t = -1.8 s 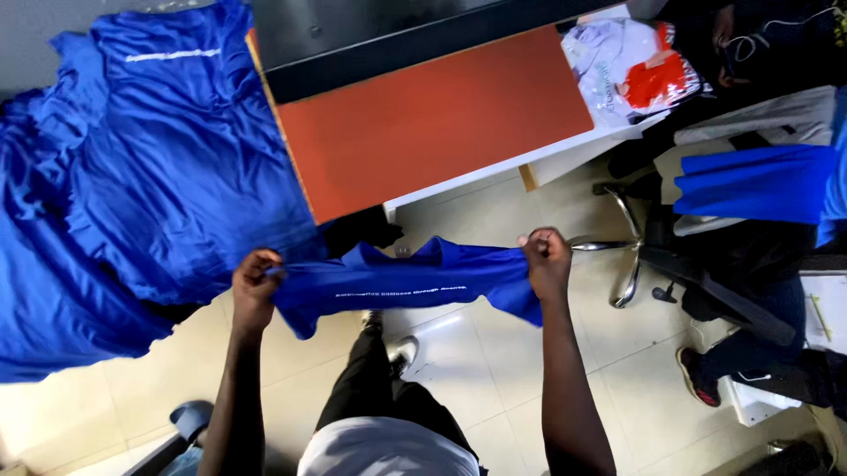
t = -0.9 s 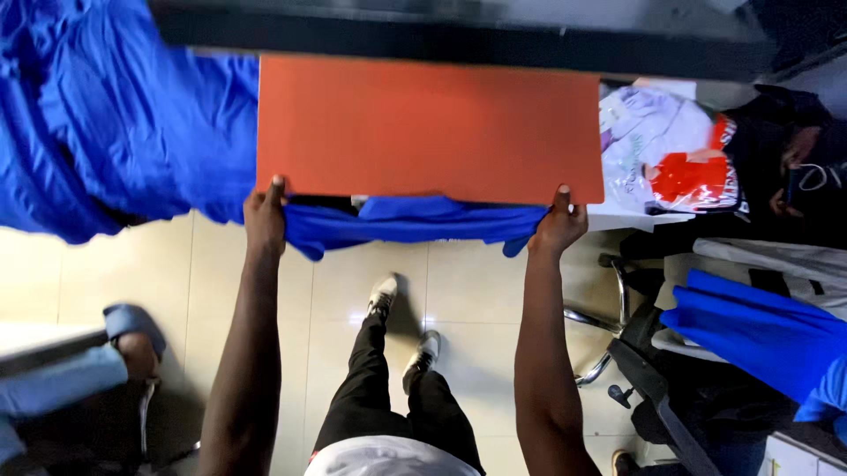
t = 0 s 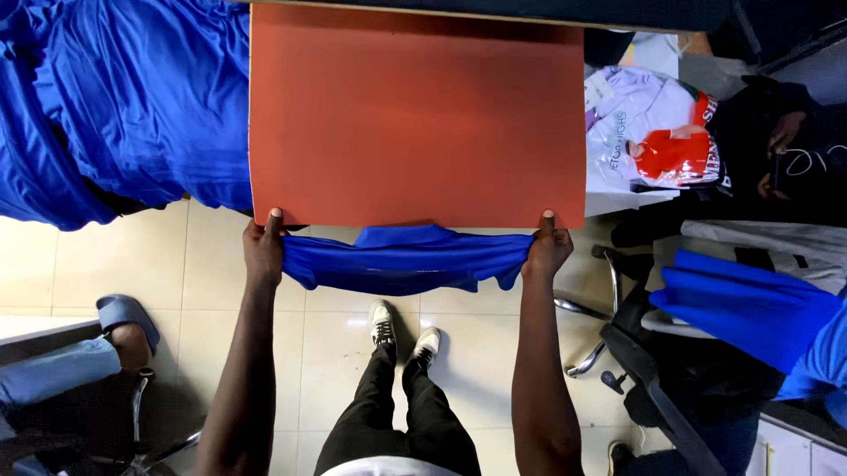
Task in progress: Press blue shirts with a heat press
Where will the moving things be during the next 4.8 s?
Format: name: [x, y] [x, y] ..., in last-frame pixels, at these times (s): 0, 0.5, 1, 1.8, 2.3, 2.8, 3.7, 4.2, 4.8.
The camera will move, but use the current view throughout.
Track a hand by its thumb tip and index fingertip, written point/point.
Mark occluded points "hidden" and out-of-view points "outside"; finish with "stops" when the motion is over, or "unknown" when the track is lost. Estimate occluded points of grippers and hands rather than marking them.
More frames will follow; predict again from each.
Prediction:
blue polo shirt with white slogan: [404, 262] [434, 269] [427, 263] [415, 165] [419, 155] [417, 130] [415, 120] [414, 129] [411, 121]
red heat press lower platen: [417, 122] [421, 124] [421, 124] [421, 124] [327, 50] [294, 28] [265, 158] [265, 158] [259, 156]
left hand: [275, 209]/[277, 226] [286, 268]/[290, 251] [211, 257]/[225, 251] [286, 143]/[243, 112] [287, 183]/[225, 173] [262, 152]/[246, 155] [310, 185]/[305, 198] [302, 198]/[300, 204] [278, 154]/[277, 168]
right hand: [548, 212]/[540, 229] [573, 257]/[575, 252] [634, 254]/[627, 240] [531, 152]/[576, 125] [544, 176]/[586, 167] [578, 164]/[607, 162] [520, 195]/[541, 186] [545, 213]/[549, 206] [551, 161]/[550, 171]

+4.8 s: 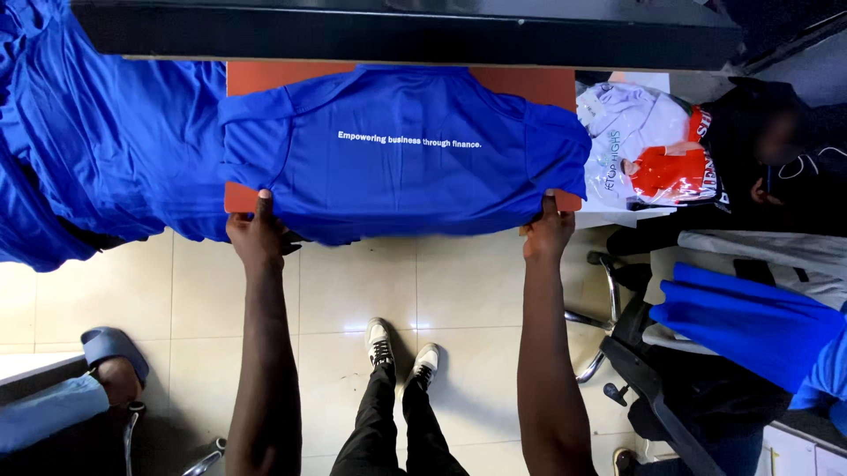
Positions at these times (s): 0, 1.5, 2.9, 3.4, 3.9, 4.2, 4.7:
blue polo shirt with white slogan: [404, 156] [408, 159] [411, 163] [426, 226] stops
black heat press upper plate with handle: [408, 32] [408, 32] [408, 32] [408, 32] [408, 32] outside [410, 30]
red heat press lower platen: [244, 197] [277, 77] [238, 45] stops
left hand: [264, 192]/[264, 207] [284, 205]/[274, 206] [294, 222]/[279, 213] [357, 242]/[356, 235] outside unknown
right hand: [549, 189]/[549, 198] [537, 208]/[541, 201] [531, 225]/[539, 206] [512, 213]/[509, 200] outside unknown

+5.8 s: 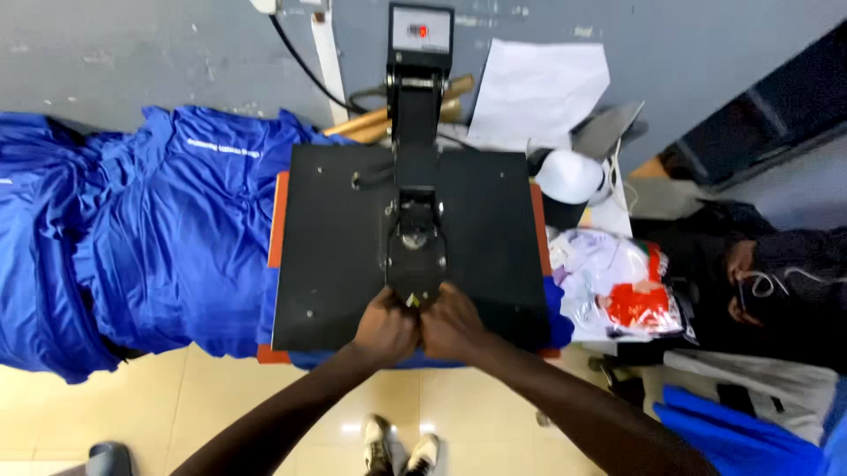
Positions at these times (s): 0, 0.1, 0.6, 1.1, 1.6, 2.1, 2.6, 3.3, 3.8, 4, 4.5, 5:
left hand: [402, 289]/[390, 301] [417, 308]/[401, 315] [418, 313]/[408, 318] [416, 312]/[409, 315] [415, 309]/[406, 316] [415, 311]/[407, 318] [417, 309]/[409, 315] [416, 310]/[406, 318] [412, 307]/[405, 311] [425, 325]/[415, 327] [415, 228]/[393, 240] [417, 207]/[407, 237]
right hand: [418, 326]/[431, 318] [426, 318]/[435, 319] [427, 328]/[439, 321] [430, 322]/[439, 322] [429, 319]/[441, 326] [430, 320]/[441, 326] [430, 322]/[439, 324] [430, 321]/[437, 320] [429, 323]/[441, 328] [419, 337]/[439, 329] [425, 216]/[440, 226] [426, 206]/[433, 239]

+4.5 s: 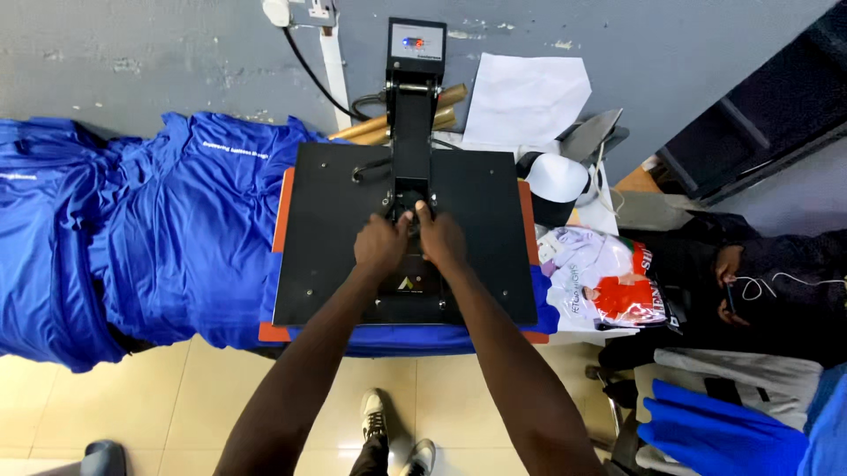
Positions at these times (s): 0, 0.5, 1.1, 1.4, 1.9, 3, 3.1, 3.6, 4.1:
blue polo shirt with white slogan: [408, 340] [408, 340] [408, 340] [408, 340] [408, 340] [408, 340] [408, 340] [408, 340] [408, 296]
black heat press upper plate with handle: [406, 235] [409, 249] [411, 239] [413, 236] [413, 222] [421, 180] stops
left hand: [408, 220]/[388, 233] [410, 202]/[401, 231] [415, 214]/[402, 220] [412, 181]/[412, 189] outside outside [440, 48]/[442, 51] [384, 344]/[379, 330] [323, 342]/[322, 329]
right hand: [416, 208]/[431, 221] [418, 201]/[424, 233] [423, 191]/[433, 224] [386, 258]/[422, 268] [448, 13]/outside [434, 13]/outside [411, 93]/[409, 51] [423, 349]/[427, 335] [485, 345]/[487, 329]

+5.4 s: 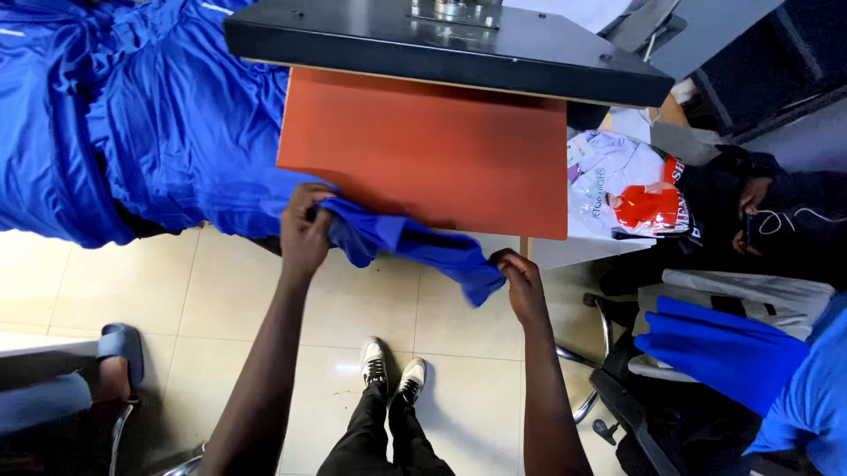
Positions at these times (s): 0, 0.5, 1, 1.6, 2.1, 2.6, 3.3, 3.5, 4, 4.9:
blue polo shirt with white slogan: [410, 245] [368, 323] [256, 371] outside outside outside outside outside outside outside
left hand: [332, 206]/[337, 199] [382, 246]/[382, 228] [275, 323]/[280, 289] outside outside outside outside outside outside outside
right hand: [498, 260]/[495, 269] [384, 272]/[396, 279] [268, 317]/[282, 307] [153, 271]/[143, 244] [3, 189]/[10, 178] outside outside outside [42, 14]/[45, 10] [40, 41]/[63, 15]

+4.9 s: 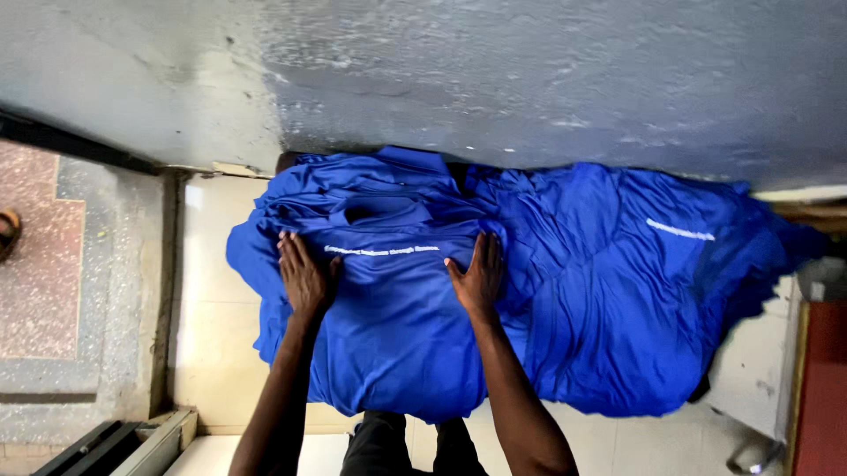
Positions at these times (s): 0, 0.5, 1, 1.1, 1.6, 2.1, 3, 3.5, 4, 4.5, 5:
blue polo shirt with white slogan: [390, 311] [346, 289] stops
blue polo shirt with white slogan: [635, 311] [635, 311] [635, 311] [635, 311] [636, 323] [623, 359] [626, 400] outside outside outside outside
red heat press lower platen: [823, 390] [823, 390] [823, 390] [823, 390] [823, 390] [823, 390] [823, 390] [823, 390] [823, 390] [823, 390] [841, 403]
left hand: [341, 260]/[290, 235] [443, 325]/[434, 296] [587, 334]/[593, 315] [594, 326]/[592, 309] [592, 316]/[584, 317] [551, 332]/[540, 329] [585, 357]/[584, 367] [660, 428]/[679, 417] outside outside [771, 465]/[762, 468]
right hand: [447, 261]/[480, 233] [496, 290]/[507, 280] [598, 327]/[600, 320] [598, 328]/[596, 321] [586, 331]/[589, 331] [586, 389]/[582, 393] [660, 389]/[663, 383] outside outside outside outside

